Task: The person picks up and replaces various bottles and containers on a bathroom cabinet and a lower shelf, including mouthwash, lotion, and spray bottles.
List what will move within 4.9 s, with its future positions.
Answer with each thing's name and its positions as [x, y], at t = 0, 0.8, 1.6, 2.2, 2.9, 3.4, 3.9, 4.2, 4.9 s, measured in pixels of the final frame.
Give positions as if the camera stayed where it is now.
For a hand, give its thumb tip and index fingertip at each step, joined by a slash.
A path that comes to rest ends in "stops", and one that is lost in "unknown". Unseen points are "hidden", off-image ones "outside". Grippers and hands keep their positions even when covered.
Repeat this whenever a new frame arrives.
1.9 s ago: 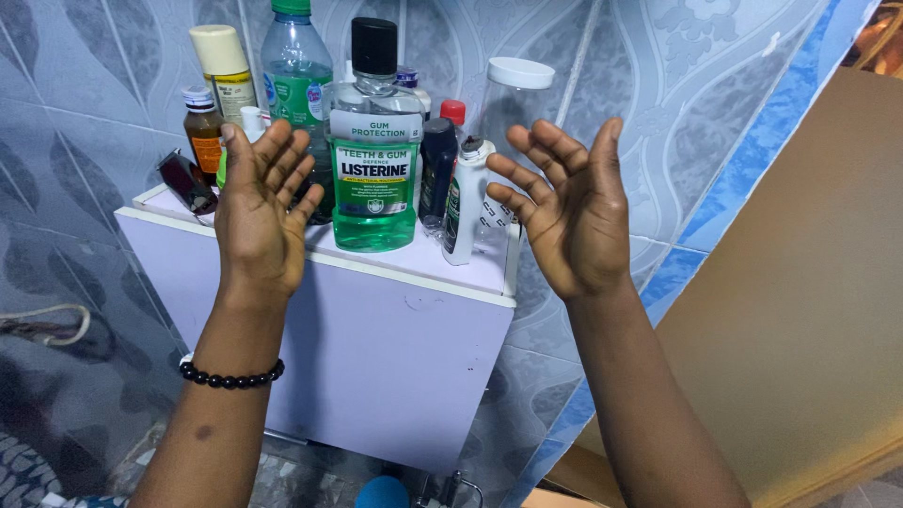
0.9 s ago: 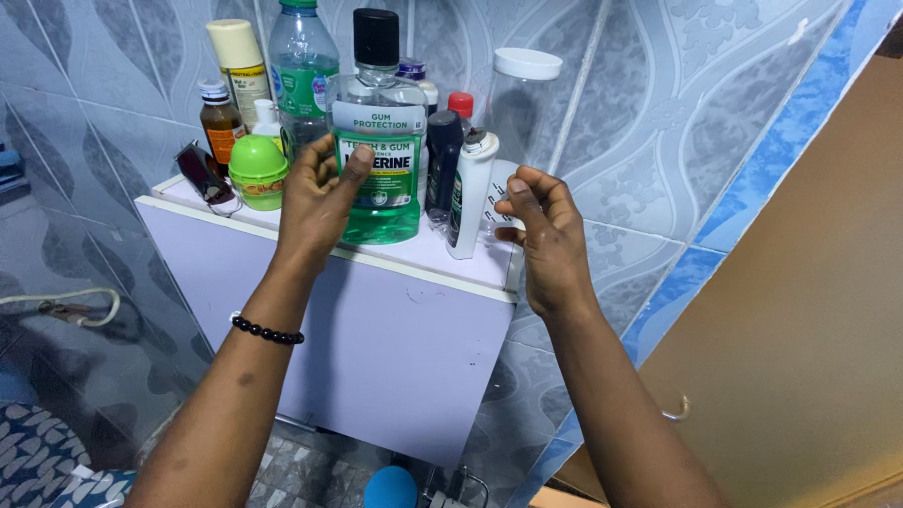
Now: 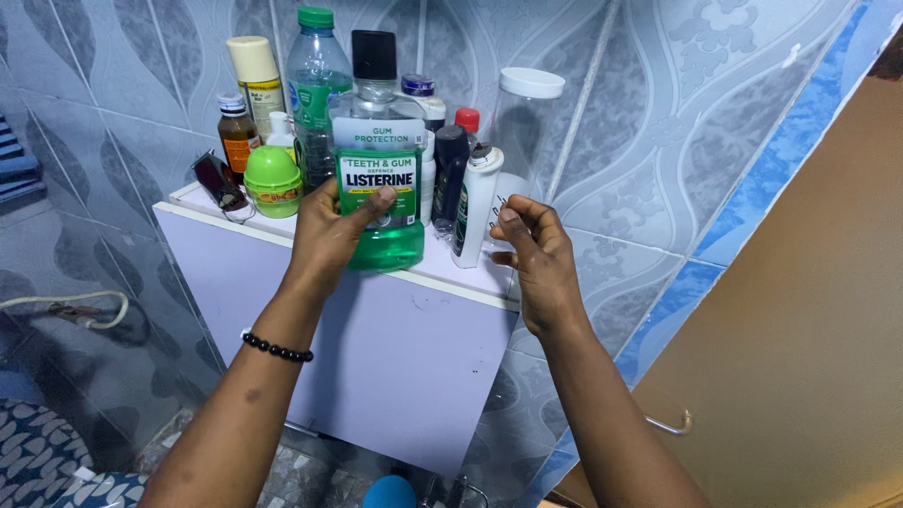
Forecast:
green Listerine mouthwash bottle: [380, 172] [351, 242] [343, 287] [336, 303] [424, 324] [499, 361] [440, 368] [410, 387] [506, 459]
white bottle with green and black label: [476, 207] [482, 199] [401, 281] [395, 298] [472, 314] [526, 333] [472, 337] [455, 354] [540, 416]
tall clear jar with white lid: [522, 152] [522, 152] [522, 152] [518, 158] [589, 153] [698, 222] [610, 219] [550, 251] [695, 363]
left hand: [393, 193]/[384, 188] [352, 251]/[373, 257] [318, 282]/[363, 279] [315, 296]/[345, 296] [387, 317]/[419, 303] [439, 360]/[464, 334] [384, 368]/[411, 338] [358, 386]/[395, 355] [434, 431]/[466, 398]
right hand: [507, 213]/[507, 204] [464, 228]/[493, 212] [405, 301]/[416, 271] [470, 190]/[567, 143] [525, 191]/[627, 130] [624, 270]/[667, 175] [569, 266]/[598, 180] [522, 266]/[550, 220] [638, 391]/[628, 265]

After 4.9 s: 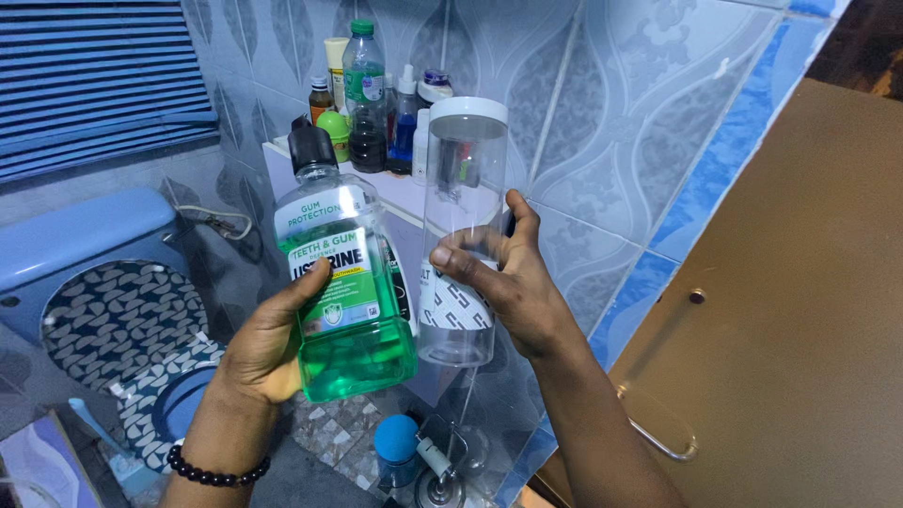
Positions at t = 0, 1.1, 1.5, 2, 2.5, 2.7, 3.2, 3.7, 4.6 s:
green Listerine mouthwash bottle: [339, 275] [453, 393] [394, 454] outside outside outside outside outside outside
white bottle with green and black label: [397, 282] [516, 388] [447, 423] [314, 499] outside outside outside outside outside
tall clear jar with white lid: [461, 233] [599, 359] [522, 423] [386, 497] outside outside outside outside hidden
left hand: [319, 267]/[358, 266] [457, 418]/[456, 384] [407, 478]/[401, 414] outside outside outside outside outside outside
right hand: [440, 259]/[517, 207] [547, 399]/[558, 272] [474, 432]/[472, 331] [374, 493]/[395, 393] outside/[366, 459] outside/[387, 488] outside/[413, 473] outside/[398, 498] outside

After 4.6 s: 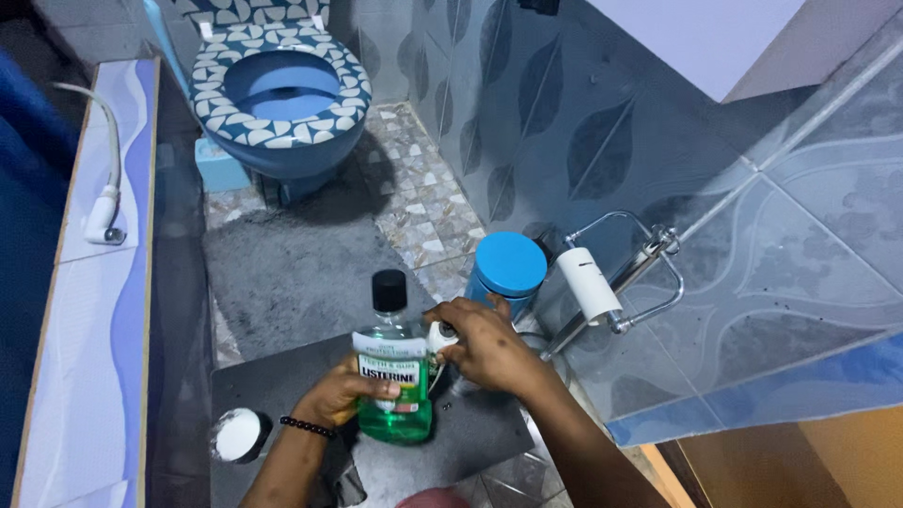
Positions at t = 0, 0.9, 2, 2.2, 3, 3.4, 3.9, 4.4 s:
green Listerine mouthwash bottle: [392, 367] [361, 361] [462, 364] [462, 364] hidden hidden hidden hidden
white bottle with green and black label: [440, 346] hidden [539, 358] [539, 358] hidden hidden hidden hidden
left hand: [392, 392]/[407, 360] [381, 382]/[370, 363] [300, 132]/[403, 126] [334, 0]/[482, 20] unknown
right hand: [438, 361]/[425, 321] [438, 364]/[441, 343] [485, 284]/[499, 226] [582, 157]/[605, 107] unknown

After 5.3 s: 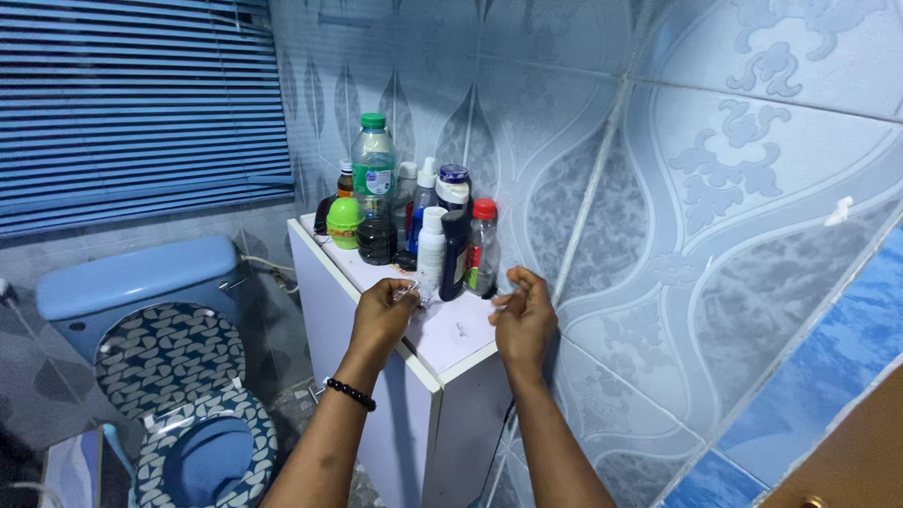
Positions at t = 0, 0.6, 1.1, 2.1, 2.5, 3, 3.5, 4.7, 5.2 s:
small clear bottle with red cap: [483, 248] [483, 248] [483, 248] [499, 267] [474, 278] [448, 275] [427, 286] [348, 358] [273, 478]
crumpled clear plastic wrapper: [416, 292] [414, 292] [415, 294] [421, 287] [441, 289] hidden hidden hidden hidden
small black clip: hidden hidden hidden [496, 321] [477, 339] [469, 337] [462, 342] [441, 402] [376, 490]
left hand: [415, 296]/[415, 290] [416, 294]/[415, 293] [415, 297]/[413, 293] [420, 288]/[424, 283] [471, 273]/[449, 281] [463, 290]/[447, 278] [440, 294]/[436, 301] [361, 365]/[369, 366] [284, 481]/[292, 482]
right hand: [516, 292]/[517, 269] [480, 297]/[496, 300] [493, 293]/[500, 295] [505, 318]/[508, 320] [479, 342]/[483, 337] [489, 354]/[494, 337] [457, 361]/[467, 354] [452, 401]/[428, 398] [383, 484]/[360, 482]

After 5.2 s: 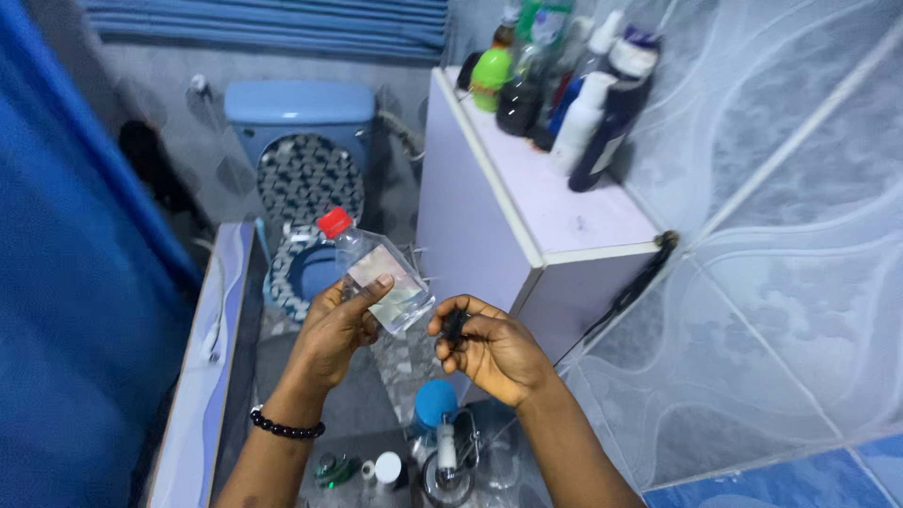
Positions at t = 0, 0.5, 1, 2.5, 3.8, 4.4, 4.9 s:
small clear bottle with red cap: [378, 274] [299, 370] [265, 444] [353, 492] [347, 477] stops
small black clip: [453, 326] [417, 396] [369, 445] hidden [356, 491] [356, 491] hidden
left hand: [385, 281]/[389, 287] [322, 380]/[315, 376] [296, 459]/[287, 452] outside/[361, 505] outside/[364, 502] [303, 409]/[343, 415] [238, 354]/[306, 343]
right hand: [462, 323]/[444, 312] [407, 359]/[390, 358] [360, 417]/[353, 425] outside/[364, 492] [412, 495]/[412, 494] [379, 454]/[379, 458] [373, 371]/[366, 375]

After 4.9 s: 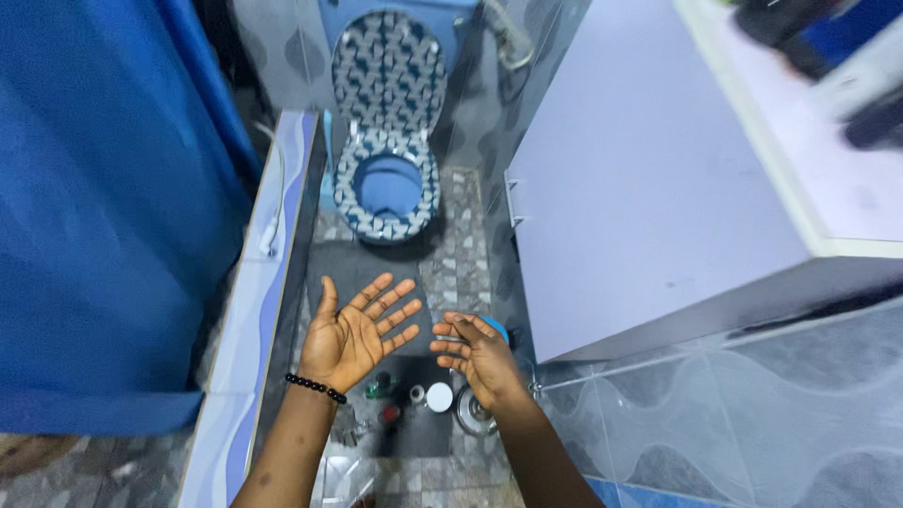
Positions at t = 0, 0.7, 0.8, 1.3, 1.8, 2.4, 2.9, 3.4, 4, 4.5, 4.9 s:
dark navy cleaner bottle: [878, 120] [878, 120] [878, 120] [878, 120] [878, 120] [878, 120] [871, 110] [868, 134] [869, 171] [735, 185] [659, 225]
left hand: [324, 278]/[393, 276] [483, 64]/[628, 118] [557, 36]/[707, 102] outside outside [902, 113]/[872, 61] [814, 124]/[815, 81] [840, 116]/[825, 79] outside [759, 110]/[806, 149] [665, 159]/[719, 172]
right hand: [459, 317]/[446, 319] [677, 199]/[630, 184] [745, 193]/[694, 177] outside outside outside [848, 122]/outside outside outside [846, 112]/[873, 108] [785, 87]/outside

